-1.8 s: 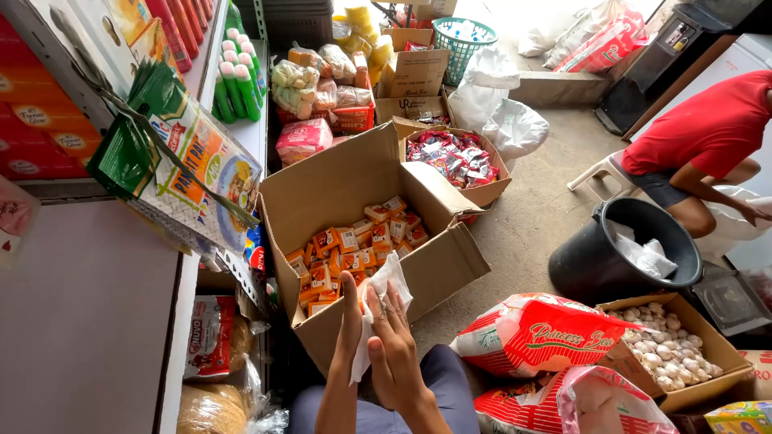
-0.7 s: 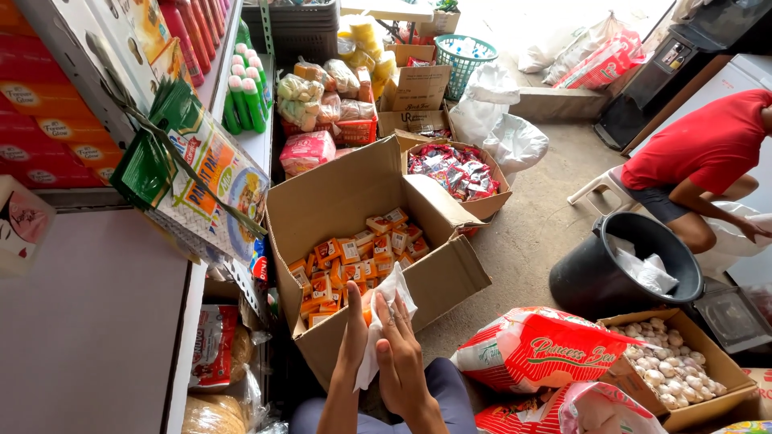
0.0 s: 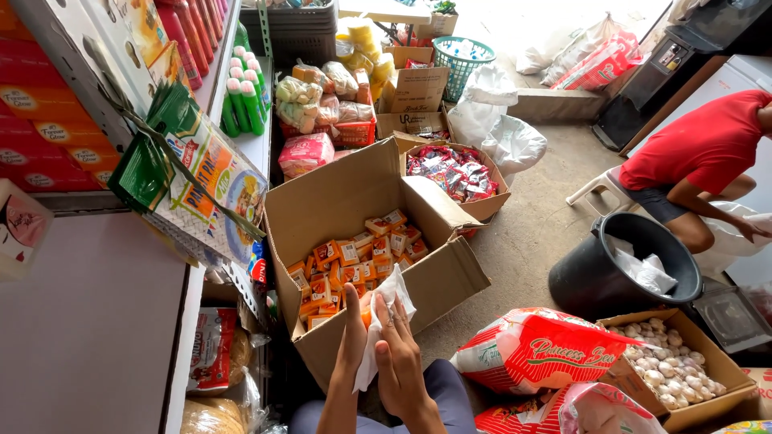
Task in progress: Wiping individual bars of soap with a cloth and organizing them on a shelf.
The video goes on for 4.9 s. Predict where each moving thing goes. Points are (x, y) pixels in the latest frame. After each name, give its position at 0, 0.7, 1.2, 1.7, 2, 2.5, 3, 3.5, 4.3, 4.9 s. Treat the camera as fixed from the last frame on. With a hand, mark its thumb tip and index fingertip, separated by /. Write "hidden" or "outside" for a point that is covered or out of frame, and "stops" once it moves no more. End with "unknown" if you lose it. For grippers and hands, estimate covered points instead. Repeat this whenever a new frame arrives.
white wiping cloth: (387, 309) (388, 308) (388, 310) (385, 316) (396, 330) (413, 350) (398, 357) (443, 332) (439, 301) (423, 330)
orange wrapped soap bar: (368, 312) (368, 312) (368, 313) (367, 320) (387, 330) (411, 329) (392, 334) (423, 371) (426, 317) (398, 301)
left hand: (345, 295)/(381, 286) (346, 295)/(376, 286) (345, 295)/(386, 287) (336, 294)/(391, 299) (363, 300)/(400, 324) (402, 299)/(392, 327) (410, 312)/(364, 279) (417, 308)/(403, 296) (425, 313)/(437, 319) (403, 302)/(397, 291)
right hand: (380, 342)/(379, 299) (382, 340)/(380, 300) (382, 342)/(379, 301) (390, 328)/(394, 289) (413, 314)/(402, 292) (434, 319)/(432, 308) (411, 344)/(382, 310) (427, 324)/(429, 318) (446, 307)/(446, 284) (438, 312)/(424, 319)

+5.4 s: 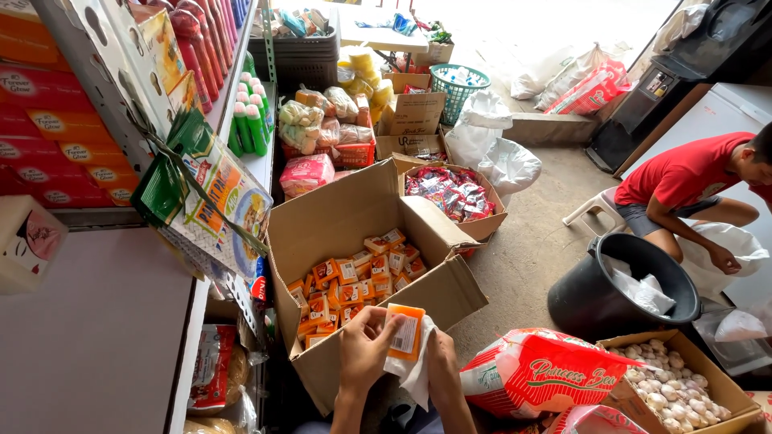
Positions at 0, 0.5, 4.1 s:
white wiping cloth: (416, 368) (409, 370) (406, 382)
orange wrapped soap bar: (404, 333) (400, 335) (372, 348)
left hand: (406, 321)/(395, 317) (396, 319)/(388, 326) (361, 336)/(387, 337)
right hand: (428, 327)/(409, 340) (420, 331)/(400, 342) (405, 375)/(396, 357)

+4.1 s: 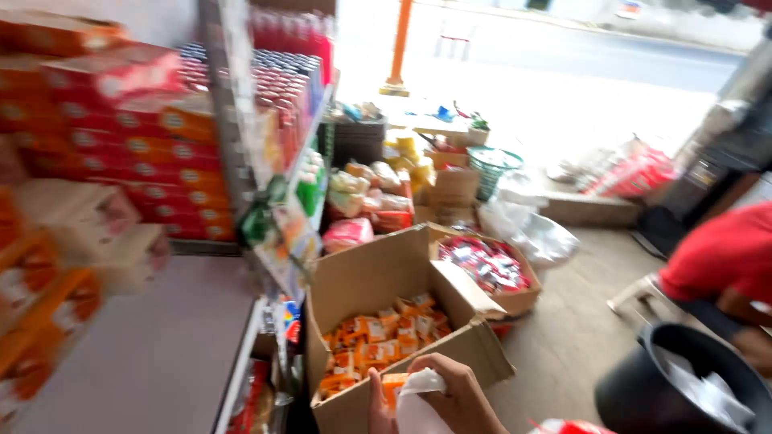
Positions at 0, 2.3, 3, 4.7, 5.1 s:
white wiping cloth: (420, 400) (438, 347) (428, 342) (393, 348) (400, 329)
orange wrapped soap bar: (394, 389) hidden (405, 364) hidden hidden
right hand: (419, 393)/(412, 376) (412, 390)/(431, 351) (408, 381)/(412, 340) (363, 369)/(371, 352) (396, 351)/(380, 342)

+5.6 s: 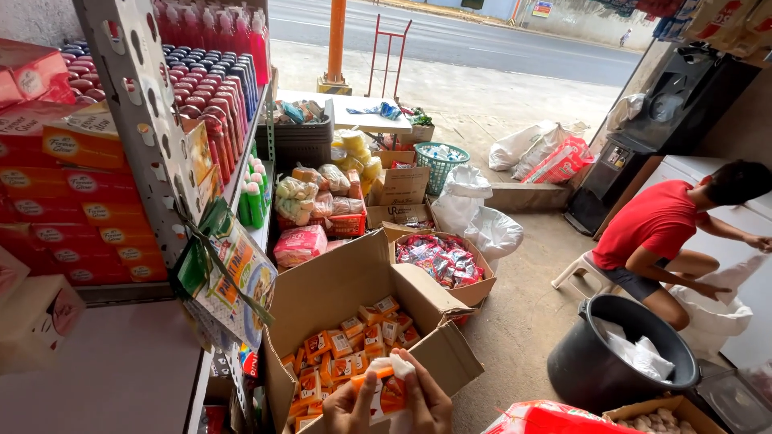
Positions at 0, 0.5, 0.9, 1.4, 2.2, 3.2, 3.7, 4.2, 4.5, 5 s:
white wiping cloth: (398, 376) (408, 392) (385, 365) (382, 391) (394, 378) (416, 413) (414, 416) outside outside outside
orange wrapped soap bar: (380, 393) (388, 385) (374, 385) (377, 420) (373, 372) (391, 402) (394, 406) (406, 410) (413, 402) (407, 404)
left hand: (371, 380)/(379, 384) (379, 376)/(380, 377) (378, 370)/(378, 350) (375, 366)/(382, 339) (357, 375)/(384, 342) (384, 392)/(404, 363) (382, 405)/(395, 361) (404, 401)/(414, 363) (413, 392)/(415, 399) (409, 416)/(397, 411)
right hand: (405, 381)/(396, 355) (428, 394)/(407, 363) (364, 396)/(370, 368) (380, 413)/(369, 392) (397, 423)/(399, 380) (422, 397)/(407, 383) (420, 400)/(408, 383) (425, 408)/(407, 390) (425, 394)/(416, 408) (440, 391)/(411, 425)

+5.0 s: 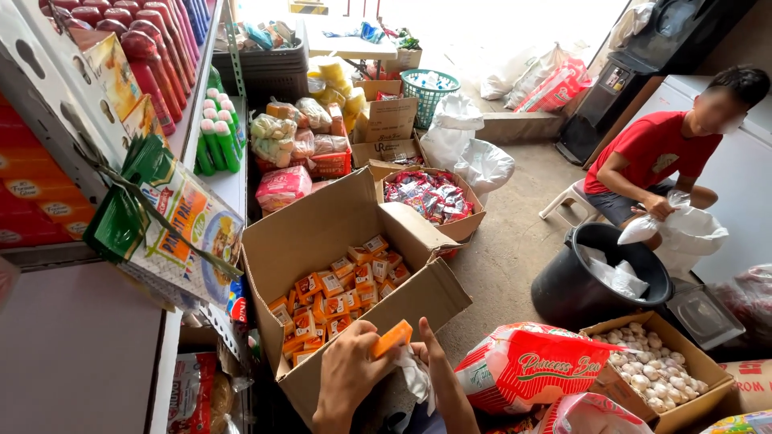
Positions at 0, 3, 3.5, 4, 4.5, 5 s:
white wiping cloth: (415, 376) hidden hidden hidden (482, 361) (427, 317)
orange wrapped soap bar: hidden hidden outside (352, 374) (441, 355) (405, 328)
right hand: (425, 325)/(398, 357) outside outside (362, 380)/(359, 359) (485, 351)/(490, 344) (396, 377)/(412, 322)

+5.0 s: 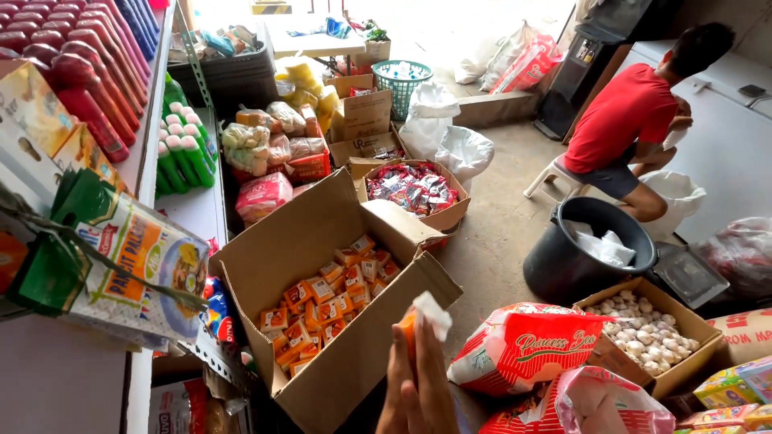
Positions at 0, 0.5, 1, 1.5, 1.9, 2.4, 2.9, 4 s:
white wiping cloth: (431, 316) (358, 304) (358, 305) (331, 320) (346, 335) (372, 338) (386, 309) (427, 337)
orange wrapped soap bar: (409, 328) (344, 324) (337, 329) (331, 335) (325, 339) (354, 346) (369, 349) (398, 369)
left hand: (393, 335)/(420, 307) (338, 336)/(348, 301) (349, 332)/(376, 312) (313, 347)/(346, 319) (316, 340)/(354, 311) (344, 345)/(369, 323) (355, 345)/(373, 321) (387, 350)/(412, 348)
right hand: (407, 381)/(416, 322) (369, 381)/(355, 311) (385, 384)/(357, 319) (351, 413)/(328, 341) (340, 409)/(335, 348) (356, 417)/(362, 351) (376, 388)/(379, 327) (407, 360)/(410, 344)

